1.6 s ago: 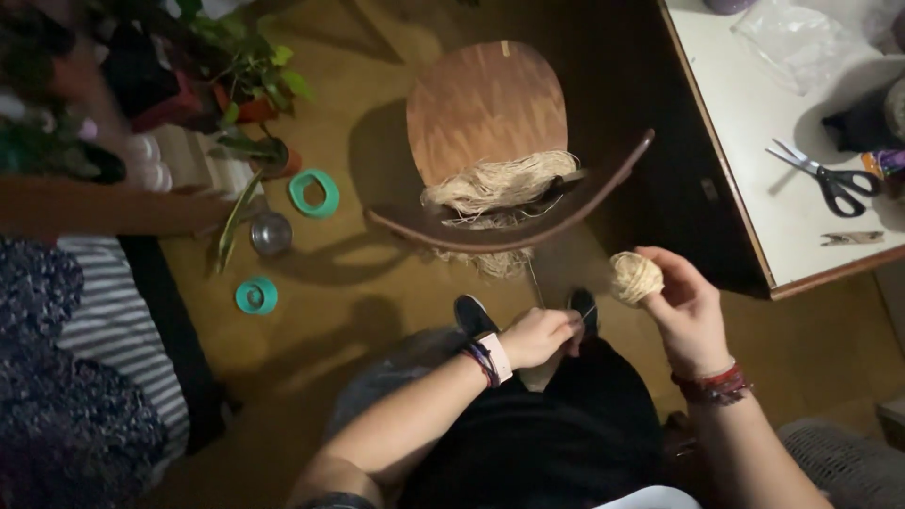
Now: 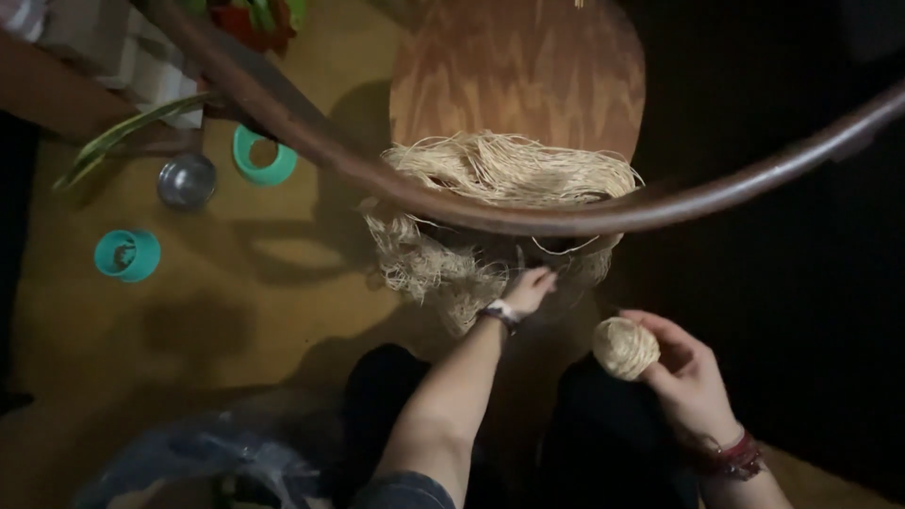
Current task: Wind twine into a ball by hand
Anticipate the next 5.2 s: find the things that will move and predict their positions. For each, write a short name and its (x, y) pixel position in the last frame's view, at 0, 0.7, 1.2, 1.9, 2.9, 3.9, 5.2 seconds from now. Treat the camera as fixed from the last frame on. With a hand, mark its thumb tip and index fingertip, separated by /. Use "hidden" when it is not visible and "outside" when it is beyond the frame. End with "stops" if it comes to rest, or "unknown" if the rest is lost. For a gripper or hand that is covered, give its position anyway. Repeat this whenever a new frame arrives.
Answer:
small ball of beige twine: (625, 348) (561, 341) (531, 361) (499, 411) (380, 70) outside outside
left hand: (555, 275)/(554, 287) (467, 270)/(479, 270) (508, 303)/(519, 304) (451, 354)/(454, 360) outside/(289, 7) outside outside
right hand: (633, 358)/(627, 317) (569, 347)/(557, 317) (541, 369)/(525, 338) (528, 433)/(498, 351) (357, 89)/(367, 51) outside outside

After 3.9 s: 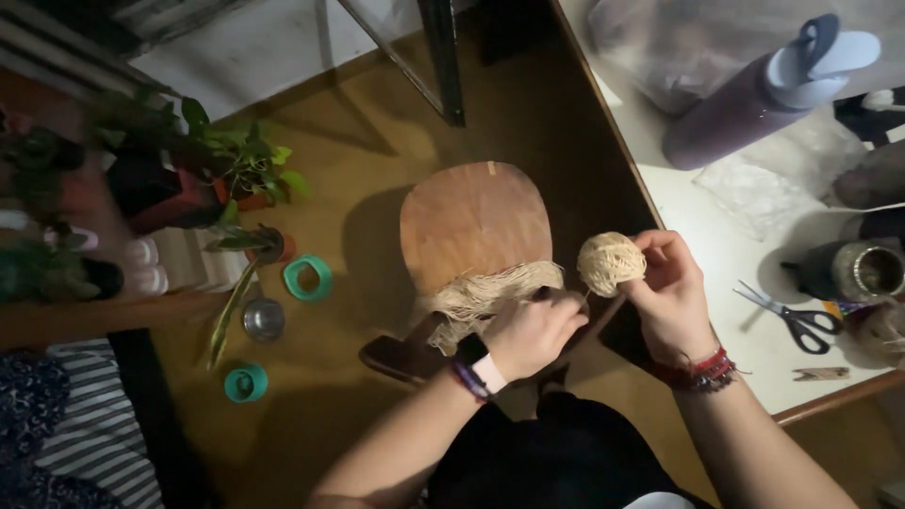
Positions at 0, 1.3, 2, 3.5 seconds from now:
small ball of beige twine: (611, 263) (672, 293) (732, 313) (620, 504)
left hand: (582, 318)/(586, 309) (687, 265)/(687, 270) (720, 363)/(712, 372) (585, 488)/(591, 498)
right hand: (616, 276)/(634, 247) (679, 301)/(686, 259) (733, 338)/(740, 288) outside/(628, 479)

